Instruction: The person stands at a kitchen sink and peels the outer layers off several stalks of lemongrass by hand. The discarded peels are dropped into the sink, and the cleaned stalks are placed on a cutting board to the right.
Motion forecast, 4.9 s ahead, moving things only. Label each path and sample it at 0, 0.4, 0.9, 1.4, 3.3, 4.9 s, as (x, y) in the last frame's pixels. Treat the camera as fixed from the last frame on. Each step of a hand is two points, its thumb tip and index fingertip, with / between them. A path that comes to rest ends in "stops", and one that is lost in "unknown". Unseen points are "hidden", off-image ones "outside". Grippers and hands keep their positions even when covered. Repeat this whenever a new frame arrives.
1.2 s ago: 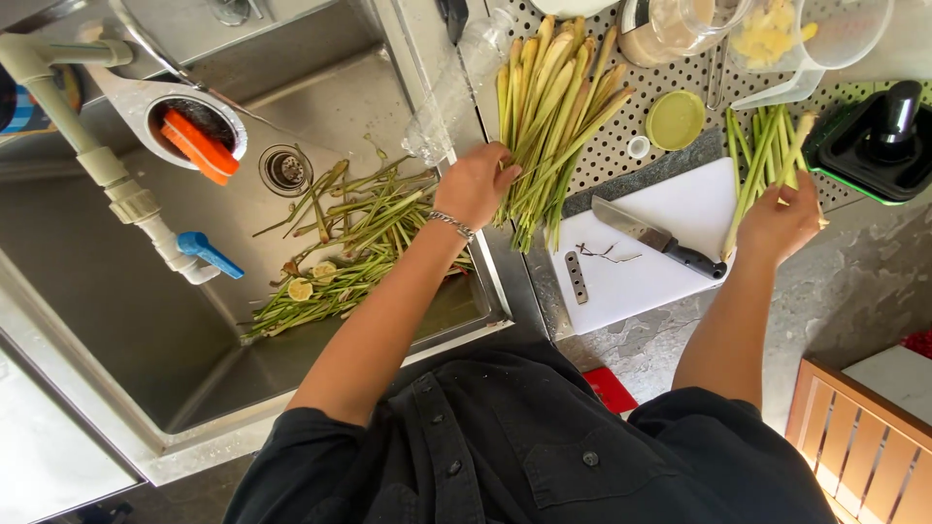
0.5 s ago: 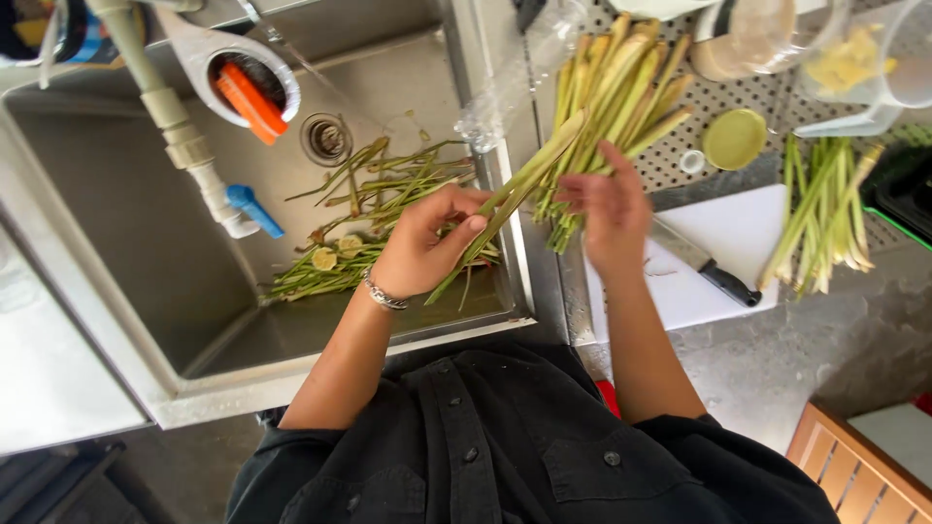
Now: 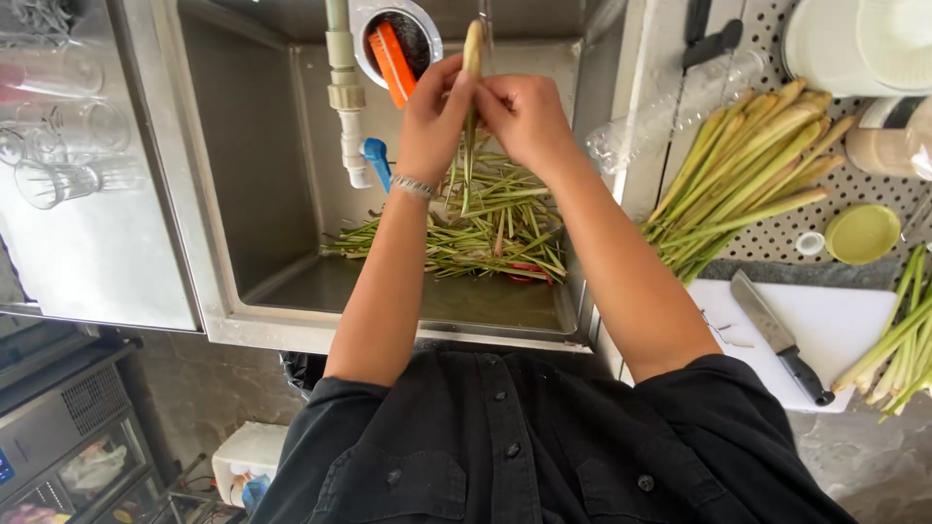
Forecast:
lemongrass stalk with pale bulb: (470, 105) (472, 79) (479, 93) (467, 94) hidden (470, 88)
left hand: (465, 78)/(471, 64) (468, 22)/(476, 49) (468, 37)/(470, 56) (457, 51)/(463, 74) (483, 36)/(481, 38) unknown
right hand: (465, 89)/(479, 122) (469, 32)/(490, 24) (502, 19)/(506, 41) (478, 20)/(494, 48) (509, 15)/(536, 57) (466, 130)/(479, 156)

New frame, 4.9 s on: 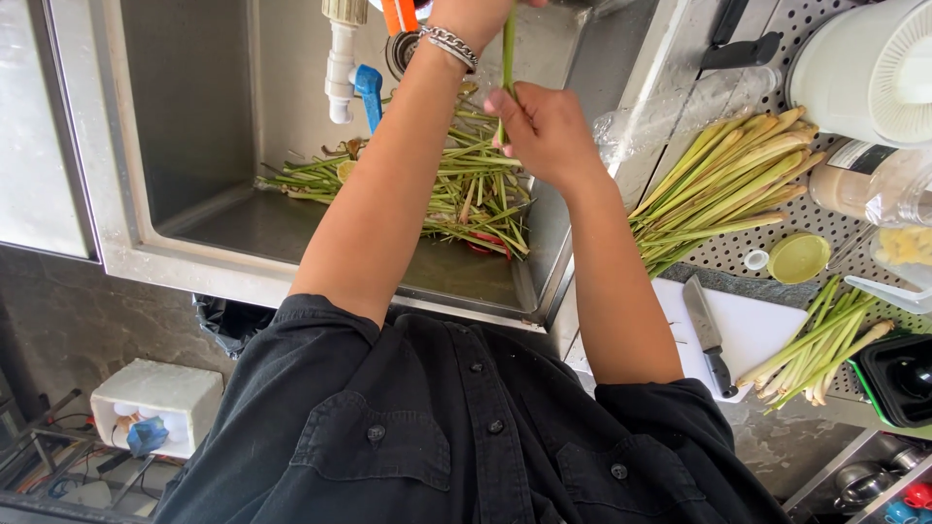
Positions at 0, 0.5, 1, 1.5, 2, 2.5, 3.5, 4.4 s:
lemongrass stalk with pale bulb: (508, 44) (509, 41) (508, 25) (544, 4) (515, 3) (515, 7) (492, 72) (558, 68)
right hand: (495, 93)/(497, 124) (553, 22)/(539, 44) unknown

